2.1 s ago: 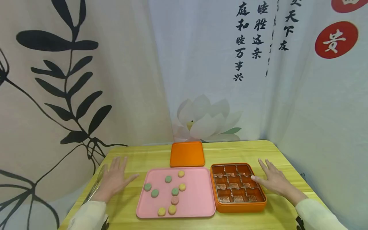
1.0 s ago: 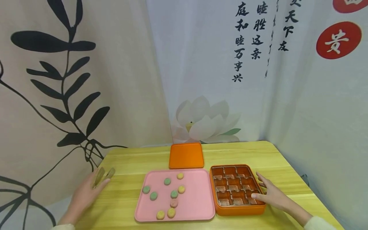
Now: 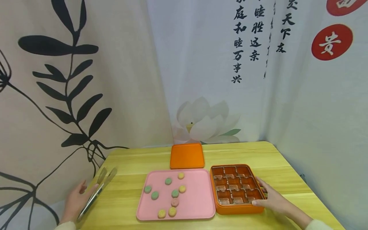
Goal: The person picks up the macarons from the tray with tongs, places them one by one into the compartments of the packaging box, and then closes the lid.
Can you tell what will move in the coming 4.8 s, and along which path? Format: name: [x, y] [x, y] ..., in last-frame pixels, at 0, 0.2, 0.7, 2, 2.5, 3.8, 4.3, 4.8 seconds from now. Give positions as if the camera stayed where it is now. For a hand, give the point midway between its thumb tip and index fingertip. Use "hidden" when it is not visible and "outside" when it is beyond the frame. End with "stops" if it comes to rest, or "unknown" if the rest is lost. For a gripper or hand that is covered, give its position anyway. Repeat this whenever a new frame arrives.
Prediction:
metal tongs: [95, 194] [95, 194] [96, 190] [99, 185] [108, 172] [153, 174] [146, 185] [147, 186]
left hand: [87, 181] [86, 184] [91, 191] [93, 197] [101, 182] [145, 180] [139, 189] [139, 192]

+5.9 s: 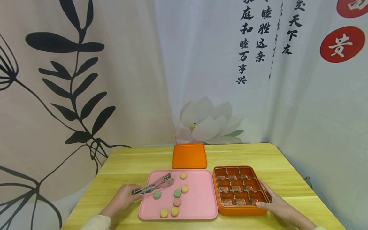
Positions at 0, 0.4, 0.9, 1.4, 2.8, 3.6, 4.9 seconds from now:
metal tongs: [153, 186] [153, 186] [152, 184] [151, 183] [196, 181] [208, 189] [151, 178]
green macaron: [170, 181] [170, 181] [169, 179] [169, 177] [215, 179] [226, 202] [226, 202]
left hand: [141, 193] [141, 193] [141, 192] [141, 191] [182, 188] [193, 195] [140, 183]

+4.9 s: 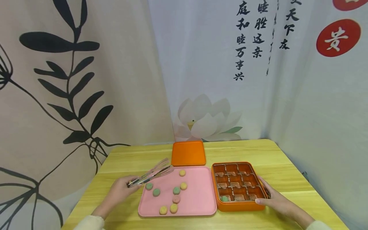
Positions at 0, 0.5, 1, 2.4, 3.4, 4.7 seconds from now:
metal tongs: [149, 176] [128, 183] [127, 191] [129, 193] [145, 183] [207, 177]
green macaron: [149, 186] [149, 186] [149, 186] [149, 186] [163, 176] [227, 175]
left hand: [139, 181] [117, 191] [113, 199] [118, 200] [133, 190] [192, 182]

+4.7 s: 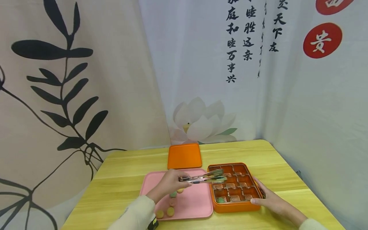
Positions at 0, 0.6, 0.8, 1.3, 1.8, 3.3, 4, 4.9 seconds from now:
metal tongs: [202, 178] [217, 189] [215, 186] [193, 179] [166, 182] [132, 200] stops
green macaron: [223, 176] [235, 197] stops
left hand: [188, 184] [201, 193] [199, 191] [180, 184] [154, 190] [119, 206] stops

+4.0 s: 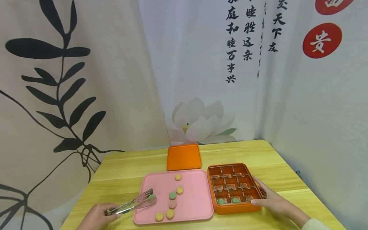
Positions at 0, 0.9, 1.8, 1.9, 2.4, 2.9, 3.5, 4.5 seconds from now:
metal tongs: [131, 204] [131, 204] [128, 205] [129, 205] [134, 198] [159, 183] [205, 175] [212, 175]
green macaron: [152, 198] [152, 198] [152, 196] [152, 195] [155, 190] [178, 177] [223, 172] [248, 196]
left hand: [119, 212] [118, 211] [116, 212] [116, 212] [122, 205] [147, 188] [191, 180] [198, 179]

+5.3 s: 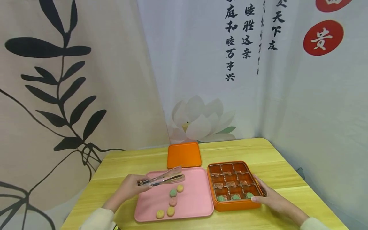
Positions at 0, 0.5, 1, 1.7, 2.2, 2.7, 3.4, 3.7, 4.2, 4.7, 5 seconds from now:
metal tongs: [160, 180] [143, 194] [144, 183] [148, 183] [147, 182] [146, 180] [147, 178] [148, 179] [148, 179] [159, 171] [173, 167]
green macaron: [173, 193] [173, 193] [173, 193] [173, 193] [169, 180] [167, 178] [168, 177] [168, 178] [167, 177] [178, 170] [193, 166]
left hand: [149, 184] [131, 198] [134, 186] [136, 186] [136, 186] [136, 184] [136, 181] [138, 182] [138, 181] [148, 174] [162, 171]
right hand: [250, 184] [249, 183] [240, 180] stops

